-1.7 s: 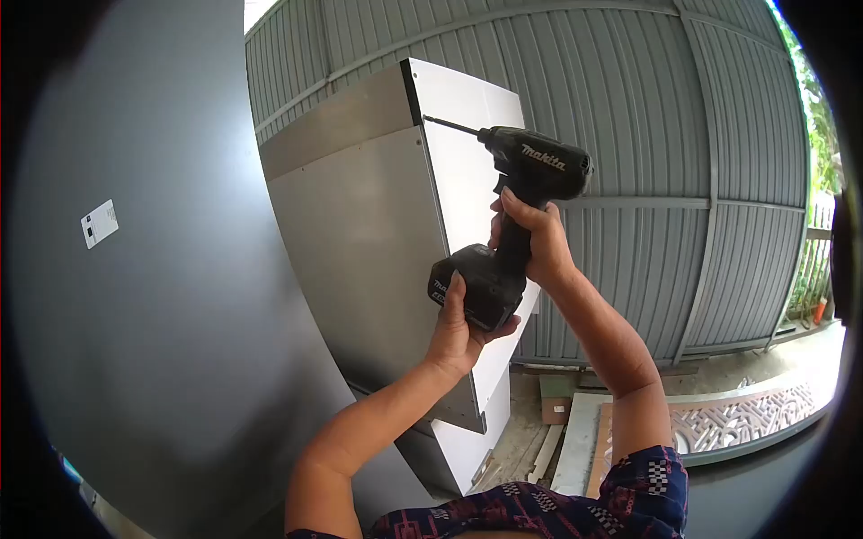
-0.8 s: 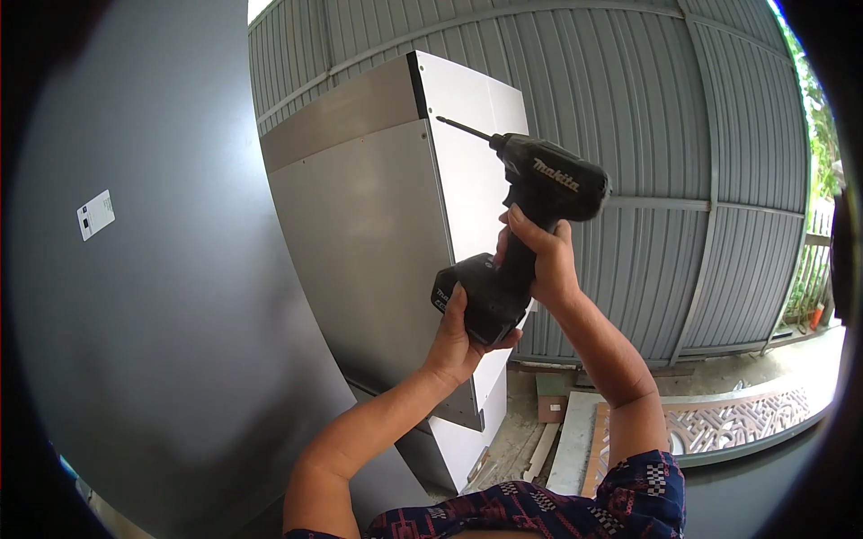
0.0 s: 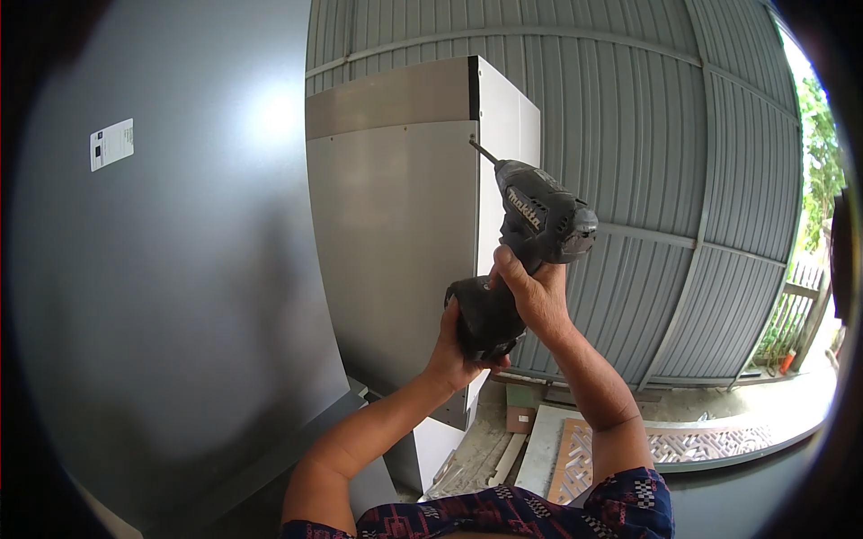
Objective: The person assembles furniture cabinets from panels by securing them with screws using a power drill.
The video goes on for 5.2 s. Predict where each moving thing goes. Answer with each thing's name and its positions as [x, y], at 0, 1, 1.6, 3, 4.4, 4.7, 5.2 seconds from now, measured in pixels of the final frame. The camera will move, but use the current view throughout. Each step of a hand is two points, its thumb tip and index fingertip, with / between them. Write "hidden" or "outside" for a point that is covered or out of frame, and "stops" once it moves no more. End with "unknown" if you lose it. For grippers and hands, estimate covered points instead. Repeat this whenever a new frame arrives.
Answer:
black Makita cordless drill: [523, 259] [518, 254] [520, 253] [447, 217] [469, 362] [470, 409] [478, 405]
left hand: [446, 293]/[501, 302] [444, 284]/[500, 297] [448, 287]/[503, 302] [388, 262]/[436, 267] [401, 375]/[442, 382] [411, 412]/[445, 416] [428, 413]/[460, 423]
right hand: [496, 249]/[503, 238] [486, 249]/[502, 230] [486, 249]/[501, 234] [407, 210]/[428, 210] [433, 372]/[440, 365] [428, 423]/[443, 398] [438, 416]/[448, 411]

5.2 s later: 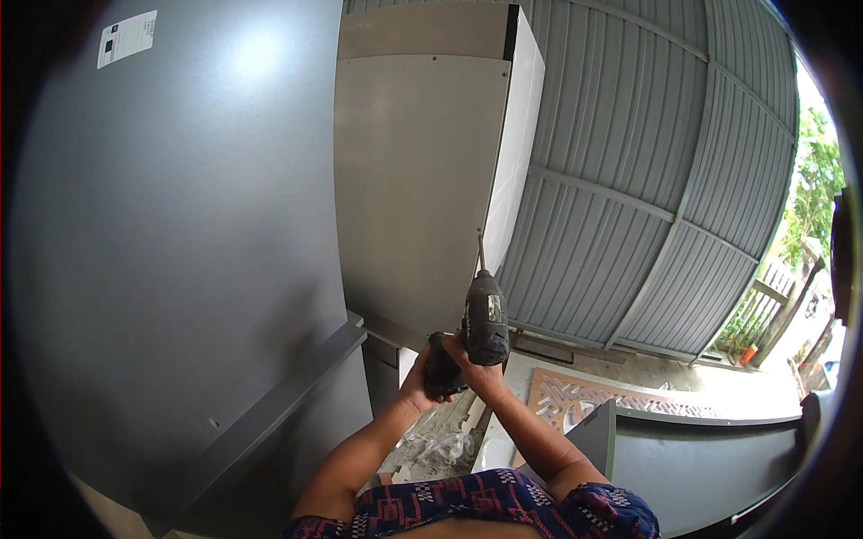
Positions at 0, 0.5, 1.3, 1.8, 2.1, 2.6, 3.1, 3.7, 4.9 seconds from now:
black Makita cordless drill: [476, 334] [475, 329] [466, 376] [449, 412] [445, 410] [444, 403] [444, 405] [432, 413] [421, 404]
left hand: [422, 343]/[454, 355] [423, 337]/[454, 349] [423, 377]/[451, 383] [417, 414]/[443, 425] [411, 412]/[440, 426] [417, 410]/[440, 421] [420, 411]/[439, 422] [409, 421]/[437, 434] [402, 412]/[428, 427]
right hand: [442, 342]/[450, 339] [442, 337]/[451, 334] [435, 389]/[443, 383] [425, 422]/[437, 412] [421, 419]/[437, 407] [421, 414]/[436, 401] [420, 414]/[436, 402] [416, 423]/[427, 406] [408, 410]/[423, 391]

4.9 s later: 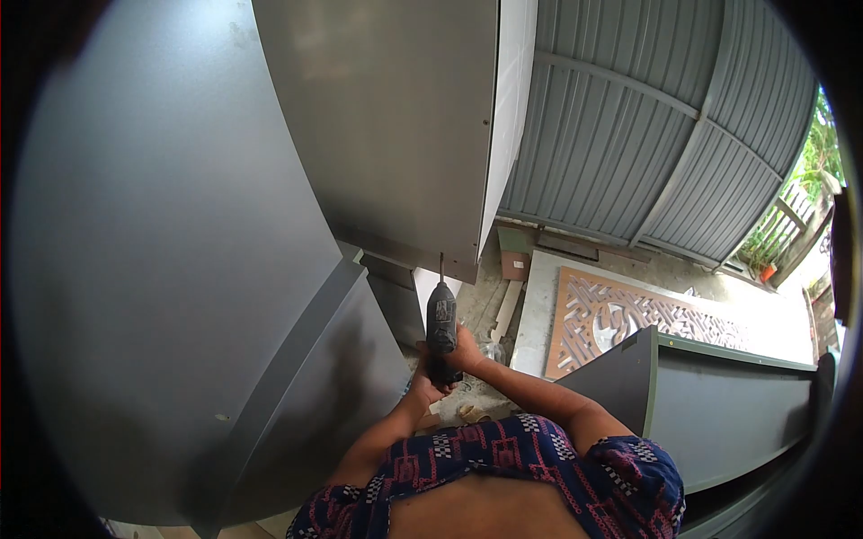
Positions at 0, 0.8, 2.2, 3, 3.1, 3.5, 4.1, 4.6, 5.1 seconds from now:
black Makita cordless drill: [441, 333] [450, 340] [450, 355] [452, 349] [453, 350] [487, 353] [521, 328] [519, 327] [540, 321]
left hand: [422, 343]/[452, 357] [434, 351]/[458, 364] [431, 365]/[455, 375] [434, 363]/[458, 375] [432, 367]/[458, 379] [457, 355]/[479, 363] [470, 341]/[479, 344] [470, 347]/[475, 348] [467, 335]/[457, 333]
right hand: [427, 344]/[441, 319] [433, 351]/[446, 340] [430, 366]/[445, 344] [434, 362]/[446, 343] [435, 365]/[445, 346] [466, 359]/[477, 329] [541, 301]/[519, 301] [538, 299]/[516, 301] [554, 296]/[529, 296]

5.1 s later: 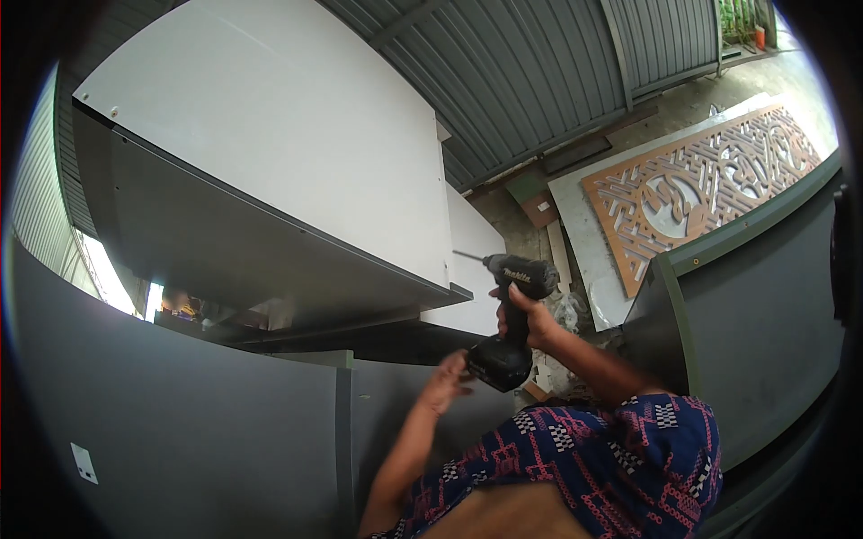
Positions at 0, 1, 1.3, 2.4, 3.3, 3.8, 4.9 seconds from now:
black Makita cordless drill: [515, 315] [499, 265] [494, 254] [488, 264] [463, 173] [455, 169] [458, 167]
left hand: [461, 361]/[467, 353] [261, 250]/[227, 217] [248, 240]/[217, 206] [239, 261]/[208, 225] [231, 263]/[197, 219] [240, 262]/[207, 220] [249, 244]/[217, 202]
right hand: [511, 288]/[494, 297] [496, 226]/[481, 248] [489, 217]/[476, 240] [480, 228]/[470, 248] [451, 138]/[451, 156] [442, 136]/[443, 154] [444, 136]/[446, 153]

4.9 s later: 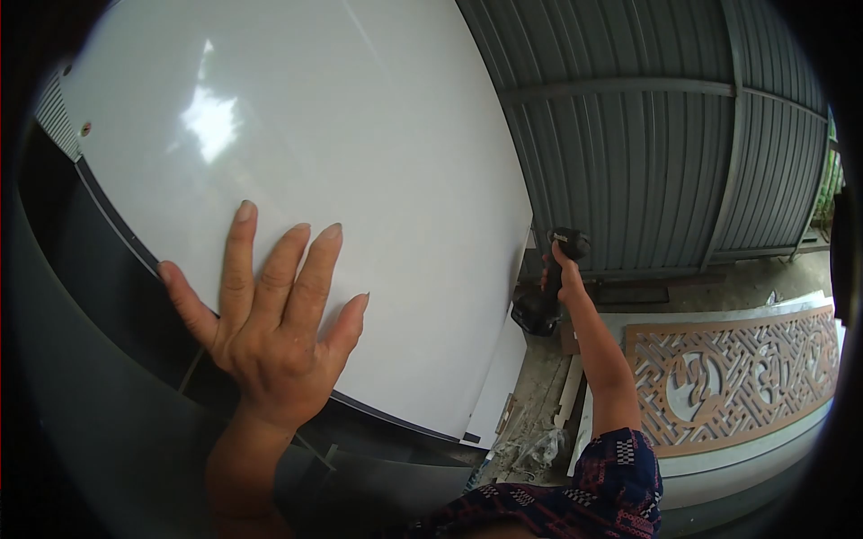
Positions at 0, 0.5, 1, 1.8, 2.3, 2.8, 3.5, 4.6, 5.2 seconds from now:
black Makita cordless drill: [552, 278] [560, 281] [528, 503] hidden hidden hidden hidden hidden hidden
left hand: [339, 297]/[328, 237] [370, 239]/[362, 175] outside/[391, 521] outside unknown
right hand: [554, 242]/[547, 258] [556, 245]/[557, 259] [503, 485]/[516, 470] unknown

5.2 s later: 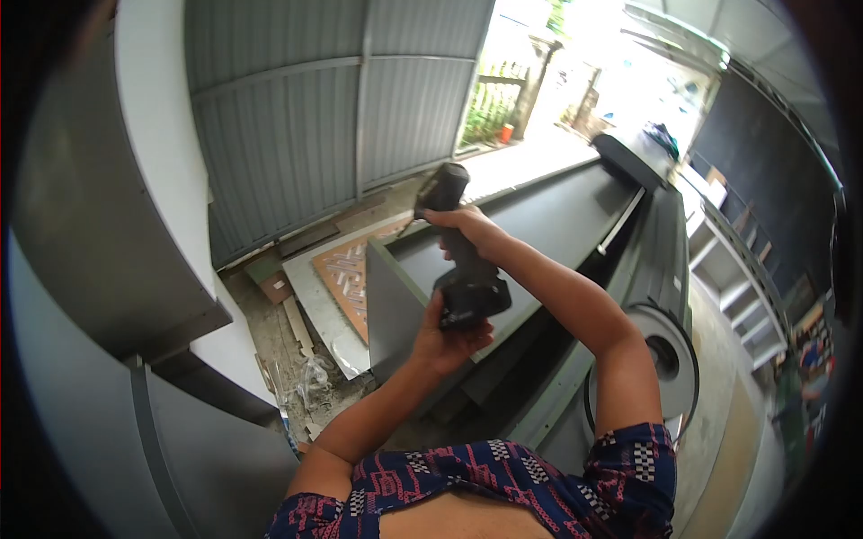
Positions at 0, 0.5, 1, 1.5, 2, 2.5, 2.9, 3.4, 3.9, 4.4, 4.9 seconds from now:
black Makita cordless drill: [458, 249] [542, 302] [585, 370] [534, 377] [499, 380] [501, 380] [546, 391] [568, 403] [571, 397] [573, 395] [600, 370]
left hand: [427, 291]/[477, 298] [520, 363]/[554, 367] [569, 440]/[587, 412] [535, 457]/[562, 416] [504, 454]/[547, 427] [503, 451]/[542, 429] [532, 463]/[561, 434] [553, 477]/[577, 438] [561, 466]/[578, 429] [565, 465]/[579, 430] [584, 444]/[594, 419]
right hand: [427, 214]/[437, 223] [510, 271]/[515, 275] [560, 347]/[564, 350] [495, 378]/[495, 364] [456, 379]/[467, 351] [459, 379]/[470, 354] [510, 382]/[515, 375] [544, 387]/[547, 393] [549, 383]/[551, 388] [550, 386]/[547, 383] [580, 384]/[585, 354]

